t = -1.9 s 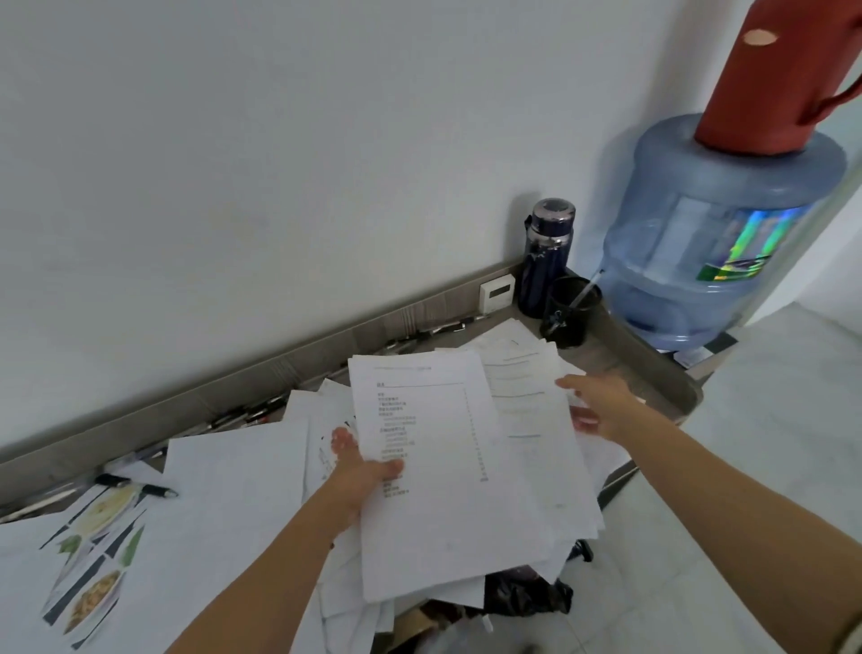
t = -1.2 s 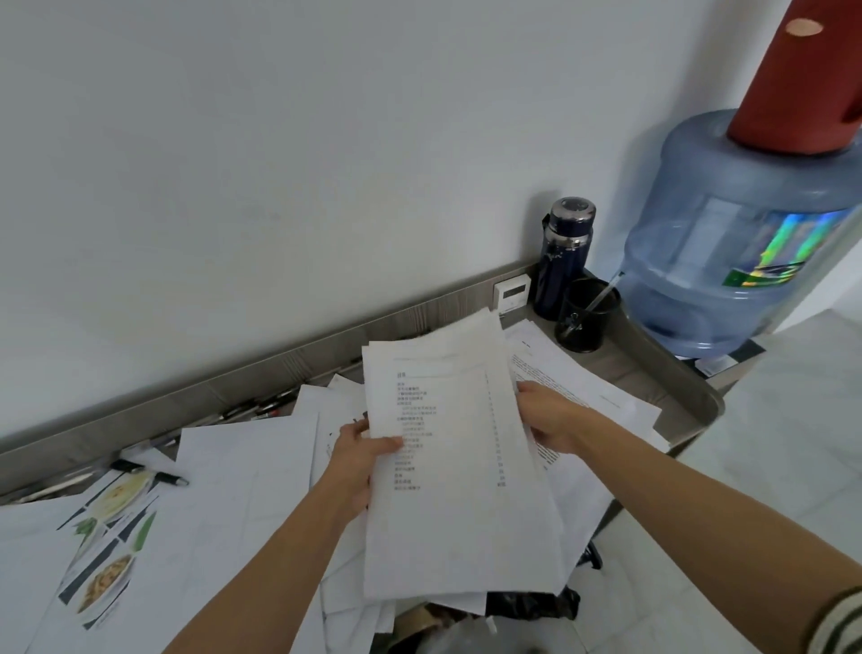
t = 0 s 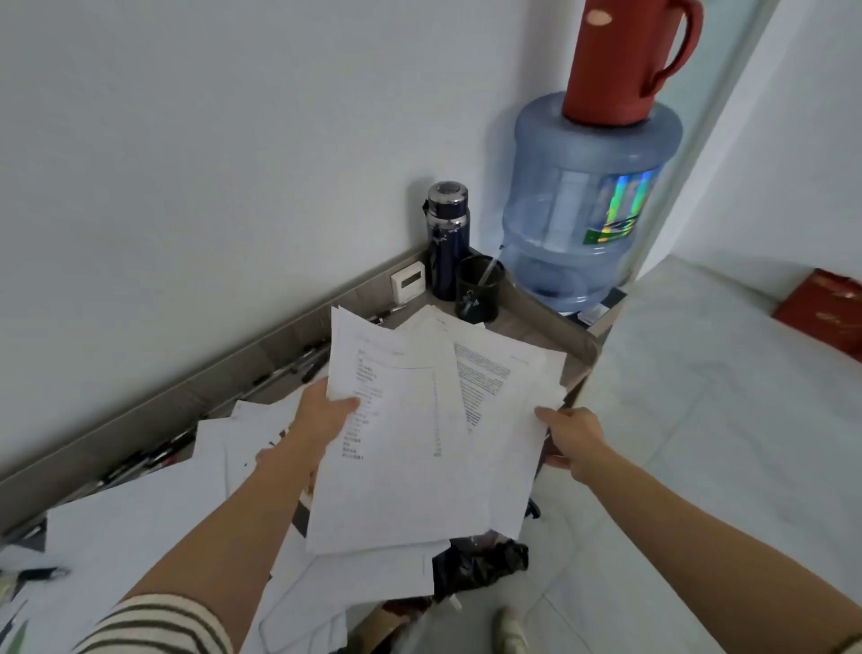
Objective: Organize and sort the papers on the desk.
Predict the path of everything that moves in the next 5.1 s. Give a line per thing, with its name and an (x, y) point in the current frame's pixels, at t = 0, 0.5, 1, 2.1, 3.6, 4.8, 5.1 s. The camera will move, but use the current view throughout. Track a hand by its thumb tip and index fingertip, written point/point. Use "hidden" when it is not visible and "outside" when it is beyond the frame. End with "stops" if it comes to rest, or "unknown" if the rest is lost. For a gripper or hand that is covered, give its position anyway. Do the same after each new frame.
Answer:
thick stack of printed papers: (397, 438) (411, 465) (373, 457) (271, 438) (316, 508) (360, 505) (361, 504)
sheets with dense printed text: (501, 411) (503, 391) (465, 396) (341, 412) hidden hidden hidden
sheets with colorful bar chart page: hidden hidden hidden (510, 414) (455, 379) (453, 382) (448, 377)
left hand: (362, 402)/(359, 383) (374, 433)/(374, 424) (328, 444)/(321, 437) (207, 393)/(244, 367) (253, 503)/(197, 485) (293, 491)/(249, 469) (295, 489)/(251, 465)
right hand: (538, 411)/(542, 422) (503, 393)/(510, 388) (494, 409)/(506, 437) (429, 364)/(422, 355) (491, 293)/(488, 304) (456, 352)/(482, 351) (453, 342)/(457, 351)

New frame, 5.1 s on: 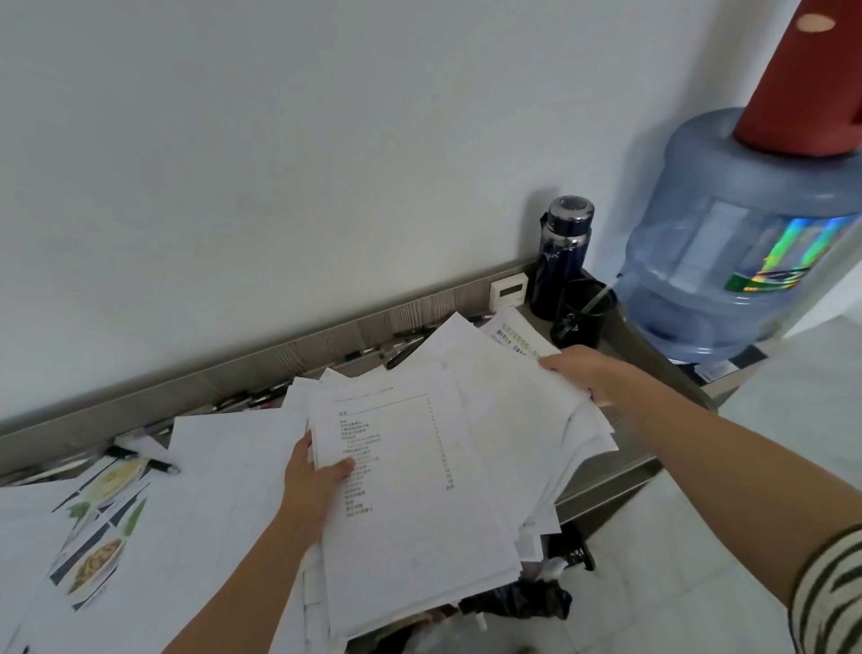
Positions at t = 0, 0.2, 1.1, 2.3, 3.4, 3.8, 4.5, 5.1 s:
thick stack of printed papers: (411, 496) (410, 496) (409, 559) hidden (418, 496) (349, 304) (360, 392) (358, 392)
sheets with colorful bar chart page: (525, 398) (528, 368) (442, 442) (484, 353) (412, 468) (333, 306) (354, 396) (353, 393)
sheet with blue picture: hidden hidden (330, 466) (360, 457) hidden hidden hidden hidden
left hand: (357, 463)/(325, 429) (355, 464)/(325, 428) (285, 430)/(333, 432) (343, 524)/(331, 505) (347, 485)/(350, 484) (294, 371)/(297, 332) (304, 417)/(299, 386) (315, 405)/(314, 376)
right hand: (539, 363)/(542, 373) (537, 312)/(531, 325) (483, 408)/(475, 416) (518, 396)/(511, 395) (448, 443)/(454, 433) (426, 336)/(414, 315) (411, 371)/(400, 347) (404, 380)/(393, 369)

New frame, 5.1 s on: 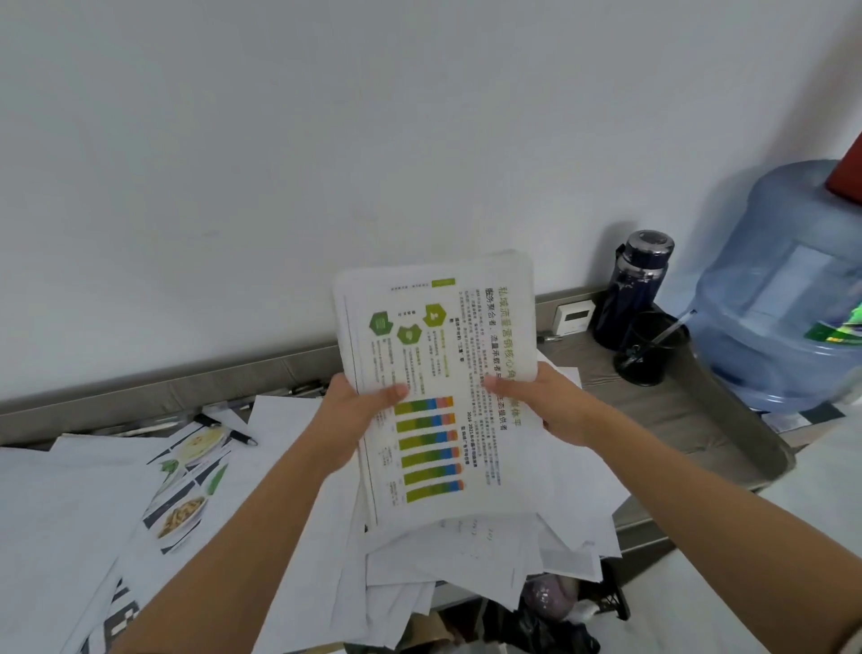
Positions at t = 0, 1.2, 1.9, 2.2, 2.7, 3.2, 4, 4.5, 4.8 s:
thick stack of printed papers: (442, 391) (409, 505) (410, 497) (413, 504) (413, 504) (421, 519) (429, 488) (422, 494) (421, 494)
sheets with colorful bar chart page: (438, 391) (409, 501) (410, 497) (413, 504) (413, 504) hidden hidden hidden hidden
fanned sheets with faint print: (579, 479) (542, 400) (559, 262) (493, 301) (449, 403) (446, 471) (429, 485) (420, 491) (417, 493)
sheets with handwritten words: hidden (556, 490) (556, 490) (556, 490) (556, 490) (556, 490) (556, 490) (553, 450) (554, 445)
left hand: (405, 397)/(403, 371) (369, 483)/(366, 474) (356, 449)/(366, 457) (328, 433)/(318, 435) (355, 475)/(358, 450) (386, 521)/(397, 534) (383, 464)/(372, 468) (368, 483)/(364, 478) (371, 483)/(368, 479)
right hand: (487, 384)/(474, 374) (580, 369)/(586, 357) (633, 268)/(644, 260) (570, 295)/(567, 287) (514, 320)/(513, 325) (496, 444)/(497, 440) (481, 450)/(485, 454) (550, 415)/(568, 419) (545, 440)/(546, 431)

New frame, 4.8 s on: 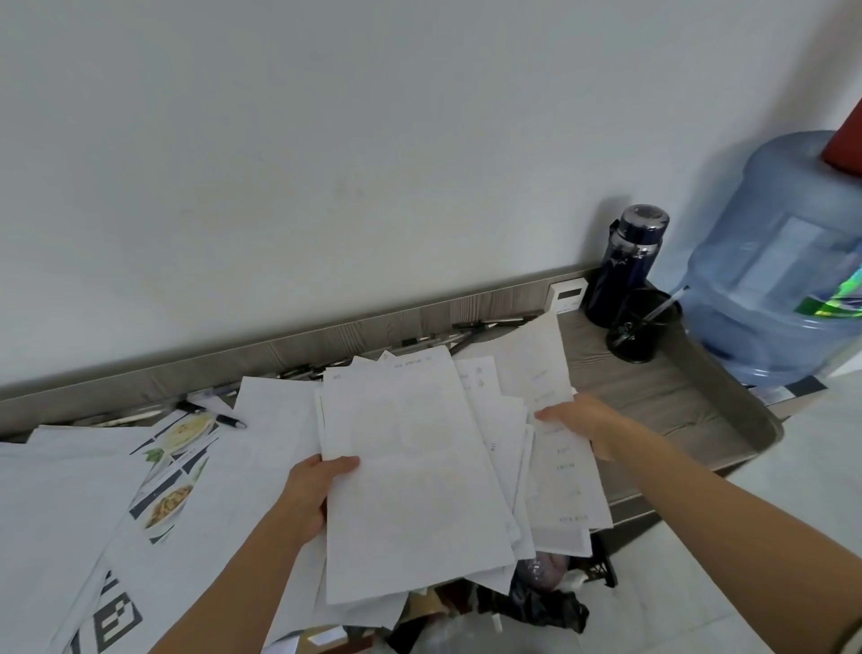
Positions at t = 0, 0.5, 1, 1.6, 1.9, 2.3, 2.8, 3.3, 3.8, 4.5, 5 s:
thick stack of printed papers: (415, 475) (415, 475) (420, 477) (411, 483) (413, 482) (408, 482) (411, 489) (411, 468) (376, 345) (387, 366) (509, 391)
sheets with handwritten words: (552, 425) (545, 252) (392, 467) (394, 472) (398, 477) (395, 484) (385, 501) hidden hidden hidden hidden
few blank white sheets: hidden (509, 434) (509, 434) (508, 427) (508, 429) (511, 430) (459, 281) (391, 458) (356, 340) (371, 368) (511, 389)
left hand: (363, 465)/(360, 461) (365, 468)/(358, 462) (332, 425)/(350, 443) (364, 463)/(358, 458) (363, 461)/(357, 458) (364, 463)/(358, 459) (351, 442)/(356, 456) (346, 427)/(367, 439) (353, 379)/(354, 346) (359, 392)/(342, 357) (475, 375)/(463, 365)
right hand: (539, 418)/(540, 410) (603, 243)/(596, 239) (460, 416)/(460, 401) (545, 384)/(562, 388) (518, 412)/(530, 416) (542, 394)/(542, 398) (520, 189)/(513, 203) (441, 380)/(441, 376) (459, 350)/(443, 347) (427, 374)/(417, 337) (548, 357)/(547, 355)

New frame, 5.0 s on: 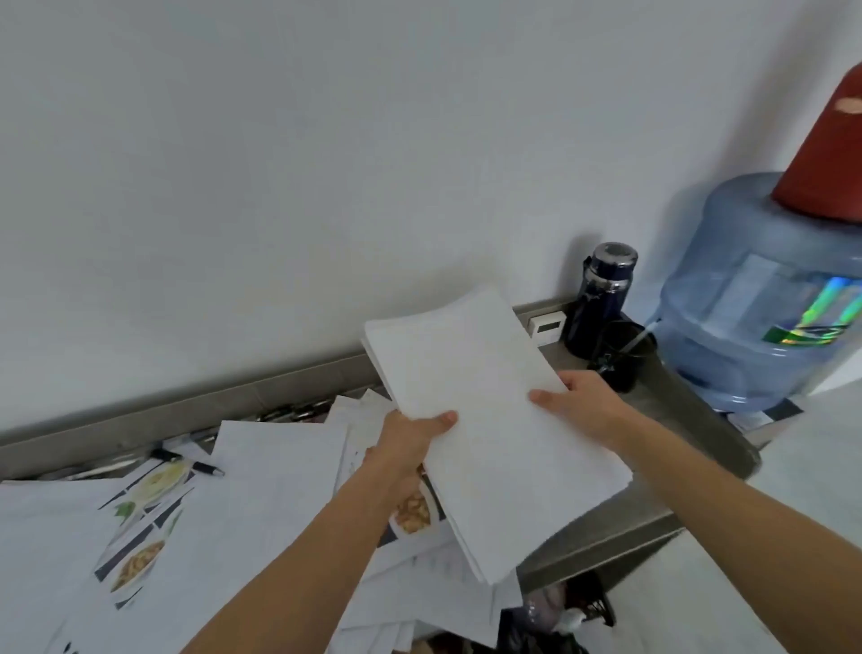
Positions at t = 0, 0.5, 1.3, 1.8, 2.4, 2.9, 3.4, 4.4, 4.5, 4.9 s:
thick stack of printed papers: (492, 432) (615, 443) (534, 502) stops
few blank white sheets: (492, 432) (614, 444) (534, 502) stops
white sheets with faint grid: (263, 512) (263, 512) (263, 512) (263, 529) (360, 463) (426, 392) (305, 579) (293, 580) (289, 577) (254, 631)
menu sheet with six dishes: (143, 529) (143, 529) (143, 529) (143, 529) (255, 514) (288, 569) hidden hidden hidden hidden
menu sheet with four dishes: (407, 506) (407, 506) (407, 506) (407, 506) (407, 506) (407, 506) (407, 506) (370, 339) (370, 339) (279, 558)
left hand: (457, 416)/(446, 406) (525, 490)/(535, 461) (259, 518)/(252, 498) (204, 583)/(216, 556) (232, 541)/(244, 543) (208, 587)/(218, 577) (213, 547)/(235, 551) (207, 572)/(198, 574) (206, 572)/(205, 571) (163, 542)/(206, 540)
right hand: (530, 395)/(529, 393) (632, 422)/(641, 421) (414, 468)/(421, 457) (272, 543)/(288, 538) (396, 469)/(400, 467) (451, 405)/(452, 411) (326, 540)/(331, 493) (423, 332)/(425, 319) (423, 336)/(429, 325) (327, 568)/(325, 562)

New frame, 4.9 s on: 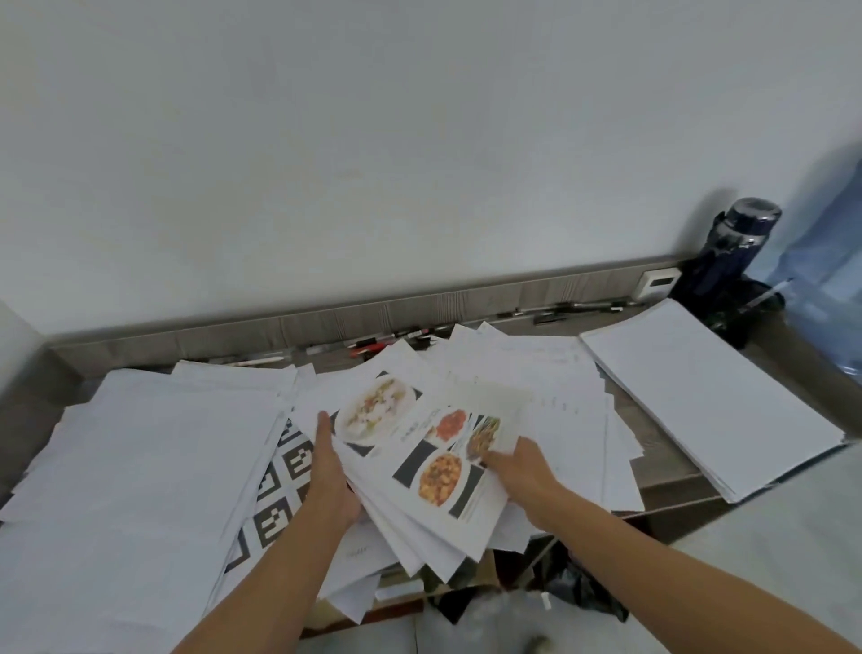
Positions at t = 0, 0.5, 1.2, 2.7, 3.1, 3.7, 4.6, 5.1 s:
white sheets with faint grid: (404, 499) (430, 524) (440, 523) hidden hidden (397, 580) (369, 535) (369, 532)
menu sheet with four dishes: (428, 442) (433, 480) (443, 493) hidden hidden hidden hidden hidden
sheets with two word columns: (552, 411) (550, 407) (572, 265) hidden hidden (422, 617) (374, 525) (381, 532)
sheet with faint printed table: hidden hidden (584, 428) (512, 416) (519, 416) (529, 382) (527, 400) (539, 410)
black and white pen: (368, 366) (368, 366) (368, 366) (368, 366) (368, 366) (431, 426) hidden hidden
left hand: (340, 413)/(368, 420) (383, 480)/(385, 475) (394, 488)/(378, 481) unknown
right hand: (477, 453)/(475, 448) (535, 388)/(558, 355) (562, 259)/(561, 257) (568, 371)/(559, 373) (546, 372)/(555, 356) (412, 421)/(427, 420) (432, 424)/(455, 377) (546, 401)/(592, 370)

